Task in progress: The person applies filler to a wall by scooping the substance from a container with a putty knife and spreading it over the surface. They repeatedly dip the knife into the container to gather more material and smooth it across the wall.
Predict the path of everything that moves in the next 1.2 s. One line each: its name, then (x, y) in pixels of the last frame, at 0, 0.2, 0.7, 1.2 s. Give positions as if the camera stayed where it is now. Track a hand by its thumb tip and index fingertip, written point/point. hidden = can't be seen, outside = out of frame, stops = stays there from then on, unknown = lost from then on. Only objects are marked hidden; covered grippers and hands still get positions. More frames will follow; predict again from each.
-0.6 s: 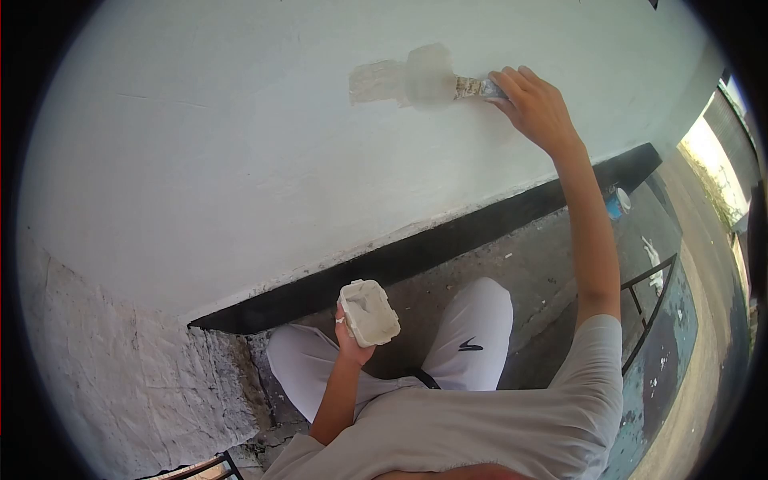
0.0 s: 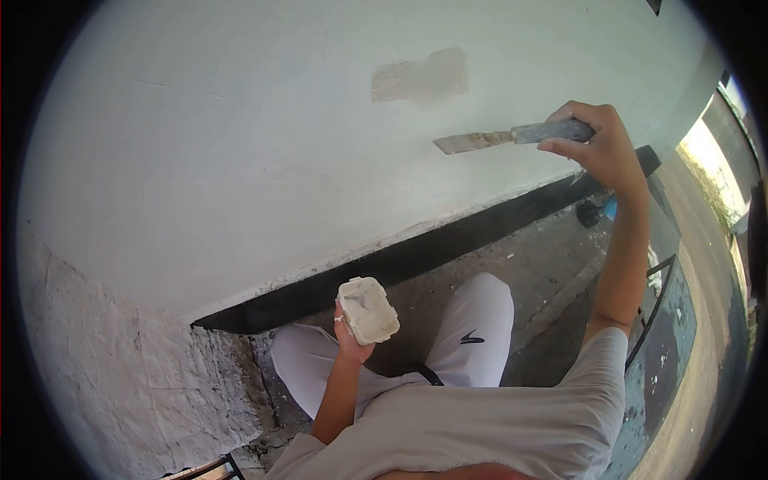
putty knife with gray handle: (514, 136) (522, 105) (464, 58) (467, 54)
right hand: (547, 146)/(556, 126) (540, 89)/(541, 82) (443, 60)/(463, 45) (458, 34)/(483, 29)

